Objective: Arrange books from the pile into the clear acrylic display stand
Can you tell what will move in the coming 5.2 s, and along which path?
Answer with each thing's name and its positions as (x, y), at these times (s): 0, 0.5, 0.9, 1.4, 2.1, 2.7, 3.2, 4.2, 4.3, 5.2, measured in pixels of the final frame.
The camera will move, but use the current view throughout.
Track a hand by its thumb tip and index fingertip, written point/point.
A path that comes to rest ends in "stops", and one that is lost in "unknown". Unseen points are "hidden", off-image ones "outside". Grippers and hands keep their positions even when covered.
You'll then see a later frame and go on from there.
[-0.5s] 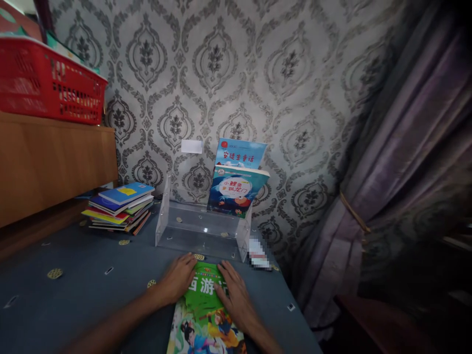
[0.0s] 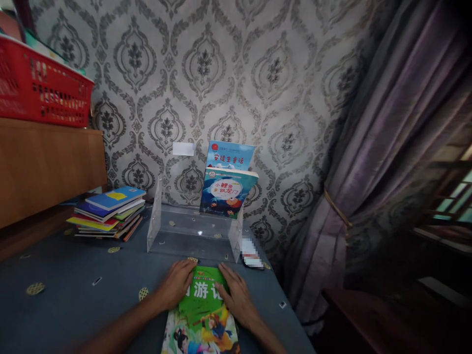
green Journey to the West book: (202, 313) (202, 313) (202, 313) (202, 313) (202, 313) (202, 313) (202, 313) (202, 313) (202, 313) (177, 321)
left hand: (190, 273)/(199, 265) (190, 273)/(197, 264) (190, 272)/(197, 264) (189, 272)/(197, 264) (189, 271)/(198, 263) (189, 272)/(198, 265) (189, 272)/(197, 265) (203, 297)/(210, 279) (202, 297)/(210, 281) (193, 280)/(190, 279)
right hand: (216, 282)/(216, 265) (218, 281)/(216, 264) (218, 281)/(217, 264) (214, 302)/(216, 278) outside outside (206, 334)/(203, 301) (210, 279)/(209, 265) (210, 279)/(208, 265) (217, 276)/(219, 289)

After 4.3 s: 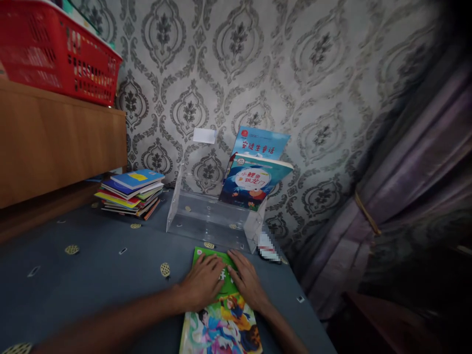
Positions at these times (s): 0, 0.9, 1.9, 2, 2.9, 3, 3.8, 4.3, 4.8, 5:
green Journey to the West book: (218, 300) (194, 298) (196, 296) (196, 298) (194, 298) (193, 299) (193, 296) (197, 295) stops
left hand: (221, 281)/(228, 267) (212, 264)/(208, 263) (246, 310)/(239, 293) (245, 309)/(240, 292) (246, 307)/(241, 292) (247, 308)/(240, 293) outside/(222, 311) outside/(224, 322) outside/(232, 334) outside/(232, 343)
right hand: (228, 265)/(225, 252) (236, 264)/(237, 276) (259, 277)/(249, 282) (261, 278)/(249, 282) (268, 279)/(251, 282) (273, 280)/(254, 280) (245, 297)/(235, 287) (223, 265)/(216, 254) (223, 265)/(218, 253) (225, 280)/(218, 268)

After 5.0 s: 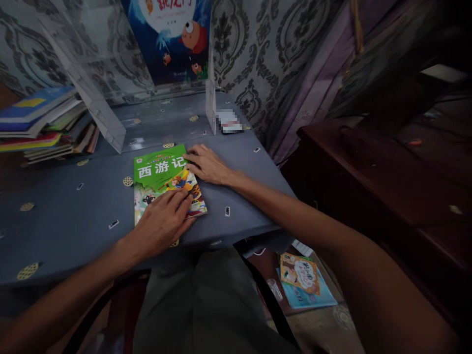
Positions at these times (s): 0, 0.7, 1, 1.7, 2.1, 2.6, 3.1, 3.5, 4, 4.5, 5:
green Journey to the West book: (167, 185) (166, 186) (165, 185) (168, 190) (172, 192) (169, 193) (169, 187) (172, 172) (169, 129) (167, 78) (169, 52)
left hand: (194, 215)/(195, 198) (193, 212)/(194, 199) (193, 217)/(194, 199) (168, 198)/(168, 180) (153, 179)/(145, 165) (145, 172)/(142, 159) (147, 170)/(148, 171) (141, 151)/(145, 149) (133, 101)/(138, 107) (120, 26)/(130, 46) outside/(128, 14)
right hand: (185, 164)/(180, 159) (204, 182)/(189, 185) (197, 197)/(191, 194) (172, 184)/(171, 168) (171, 161)/(174, 145) (181, 211)/(180, 181) (185, 204)/(184, 177) (195, 160)/(196, 149) (194, 104)/(191, 106) (198, 46)/(195, 56) (200, 22)/(195, 31)

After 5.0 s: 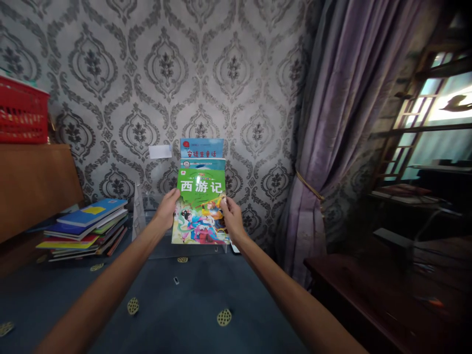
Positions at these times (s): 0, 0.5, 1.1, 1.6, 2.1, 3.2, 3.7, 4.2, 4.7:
green Journey to the West book: (201, 206) (203, 196) (204, 191) (200, 192) hidden (204, 165) (201, 168) (201, 172) (202, 185)
teal book with orange carp cover: (203, 164) hidden hidden hidden (211, 183) (204, 203) (204, 203) (204, 203) hidden
left hand: (185, 188)/(185, 190) (187, 180)/(186, 181) (189, 175)/(188, 178) (184, 173)/(183, 179) unknown
right hand: (220, 199)/(216, 197) (221, 190)/(218, 188) (222, 184)/(218, 182) (222, 180)/(217, 182) (218, 170)/(219, 169) (219, 180)/(220, 171) (218, 180)/(219, 173) (220, 184)/(221, 176) (222, 190)/(219, 184)

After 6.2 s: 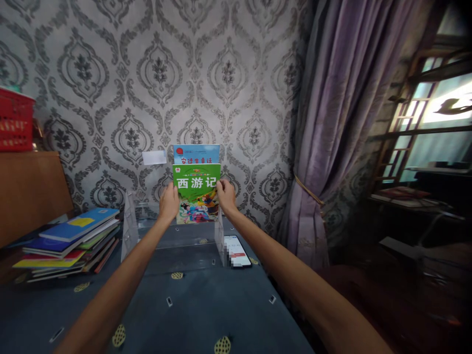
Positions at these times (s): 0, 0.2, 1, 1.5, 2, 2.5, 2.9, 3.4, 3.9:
right hand: (217, 182)/(215, 184) (217, 183)/(215, 183) (218, 185)/(214, 182) (217, 186)/(213, 182) (218, 186)/(215, 183) (217, 186)/(215, 182) (217, 185)/(217, 177) (213, 172)/(214, 163) (210, 172)/(212, 169)

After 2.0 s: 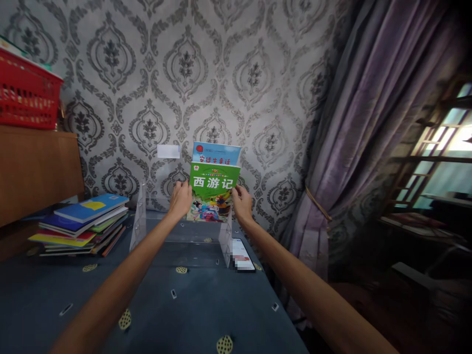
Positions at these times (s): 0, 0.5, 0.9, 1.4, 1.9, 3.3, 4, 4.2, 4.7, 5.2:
green Journey to the West book: (212, 193) (212, 192) (212, 192) (212, 193) (211, 193) (211, 193) (226, 196) stops
teal book with orange carp cover: hidden hidden hidden hidden hidden (164, 173) (198, 176) (202, 177) (204, 170) (209, 181)
left hand: (189, 186)/(191, 183) (188, 183)/(191, 181) (187, 179)/(191, 181) (189, 179)/(189, 183) (190, 184)/(192, 185) (137, 162)/(137, 168) (177, 168)/(176, 174) (182, 169)/(180, 176) (182, 168)/(181, 171) (190, 175)/(188, 180)
right hand: (232, 187)/(229, 184) (232, 187)/(229, 183) (232, 186)/(233, 178) (232, 173)/(233, 164) (229, 173)/(231, 170) (230, 171)/(234, 162) (219, 186)/(218, 184) (224, 187)/(221, 185) (226, 183)/(226, 181) (229, 193)/(227, 191)

